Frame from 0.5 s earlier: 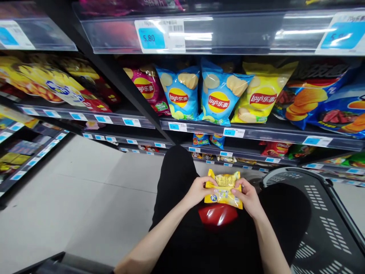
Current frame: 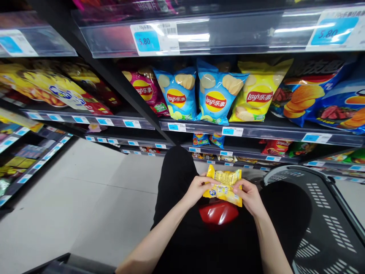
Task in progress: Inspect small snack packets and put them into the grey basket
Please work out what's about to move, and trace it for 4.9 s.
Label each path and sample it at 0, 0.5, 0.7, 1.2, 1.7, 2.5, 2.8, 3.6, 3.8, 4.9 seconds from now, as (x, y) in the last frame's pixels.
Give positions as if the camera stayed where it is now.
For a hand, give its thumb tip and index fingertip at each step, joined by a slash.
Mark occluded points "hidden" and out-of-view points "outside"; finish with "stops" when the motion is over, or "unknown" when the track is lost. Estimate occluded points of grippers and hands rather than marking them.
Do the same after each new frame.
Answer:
small yellow snack packet: (224, 186) (220, 182) (220, 182) (218, 181) (220, 181) (218, 190) (217, 190) (220, 185) (217, 186) (215, 183)
left hand: (216, 186)/(218, 185) (219, 184)/(214, 184) (218, 182)/(214, 182) (215, 181)/(207, 182) (211, 180)/(209, 177) (217, 195)/(219, 184) (218, 195)/(218, 184) (213, 189)/(216, 182) (212, 188)/(212, 184) (214, 182)/(216, 177)
right hand: (233, 190)/(234, 190) (225, 183)/(235, 189) (229, 180)/(235, 185) (226, 184)/(235, 185) (230, 183)/(233, 184) (223, 190)/(223, 183) (223, 193)/(222, 183) (224, 190)/(227, 186) (225, 191)/(228, 189) (224, 186)/(219, 186)

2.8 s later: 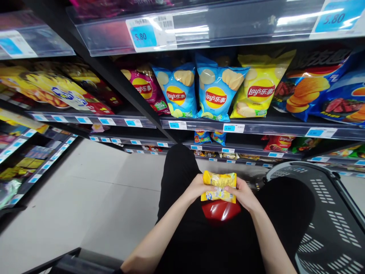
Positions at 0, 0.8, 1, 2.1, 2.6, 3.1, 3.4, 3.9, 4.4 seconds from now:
small yellow snack packet: (219, 186) (222, 182) (219, 183) (216, 179) (218, 180) (218, 184) (220, 184) (227, 198) (237, 208)
left hand: (220, 192)/(220, 181) (215, 186)/(217, 179) (214, 185)/(213, 181) (215, 179)/(218, 174) (215, 183)/(217, 174) (220, 188)/(220, 176) (220, 190)/(220, 178) (208, 187)/(214, 196) (207, 194)/(220, 192)
right hand: (225, 189)/(224, 180) (225, 187)/(229, 183) (226, 187)/(229, 185) (226, 183)/(221, 182) (227, 186)/(221, 185) (230, 188)/(227, 185) (231, 184)/(234, 185) (252, 198)/(251, 205) (265, 210)/(256, 204)

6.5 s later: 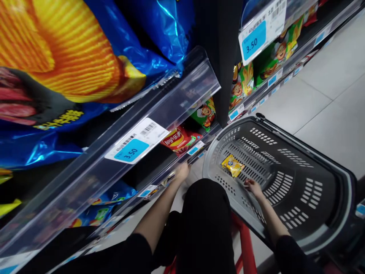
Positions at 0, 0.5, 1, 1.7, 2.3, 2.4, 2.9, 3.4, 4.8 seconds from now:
small yellow snack packet: hidden (159, 239) outside outside outside outside outside outside (258, 164)
left hand: (193, 164)/(191, 159) outside/(139, 272) outside outside outside outside outside outside (188, 198)/(188, 180)
right hand: (245, 176)/(244, 178) (224, 202)/(221, 193) outside outside outside outside outside outside (269, 164)/(268, 164)

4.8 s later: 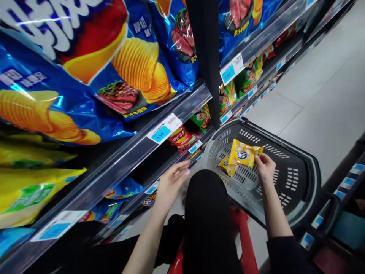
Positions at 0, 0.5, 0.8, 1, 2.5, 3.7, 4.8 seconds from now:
small yellow snack packet: (245, 155) (227, 166) (227, 164) (227, 163) hidden hidden hidden
small yellow snack packet: hidden hidden hidden hidden (153, 266) outside (145, 261)
left hand: (193, 171)/(192, 162) (200, 156)/(199, 155) unknown
right hand: (253, 153)/(253, 154) (231, 164)/(232, 164) unknown

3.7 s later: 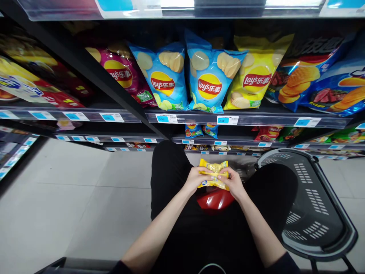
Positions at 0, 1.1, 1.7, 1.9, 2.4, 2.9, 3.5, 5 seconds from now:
small yellow snack packet: (213, 174) (218, 168) (218, 167) (217, 170) (218, 173) (212, 178) (230, 174) (292, 163)
grey plastic shopping basket: (304, 202) (304, 202) (304, 202) (304, 202) (304, 202) (304, 202) (304, 202) (291, 200)
left hand: (215, 178)/(212, 173) (215, 174)/(208, 162) (208, 167)/(211, 167) (210, 171)/(208, 172) (213, 176)/(213, 169) (205, 176)/(203, 176) (211, 167)/(208, 152) unknown
right hand: (218, 177)/(219, 175) (221, 172)/(225, 164) (230, 168)/(228, 165) (231, 170)/(230, 169) (232, 172)/(231, 173) (229, 173)/(228, 174) (239, 178)/(239, 174) (265, 200)/(266, 193)

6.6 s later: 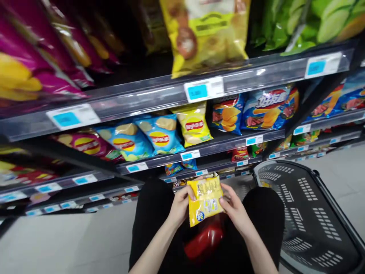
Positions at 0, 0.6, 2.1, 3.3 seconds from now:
small yellow snack packet: (206, 199) (185, 210) stops
left hand: (197, 196)/(191, 201) (181, 217)/(182, 208) (182, 217)/(185, 216) (178, 217)/(177, 201)
right hand: (222, 197)/(222, 184) (193, 210)/(199, 207) (196, 213)/(196, 215) (188, 220)/(191, 211)

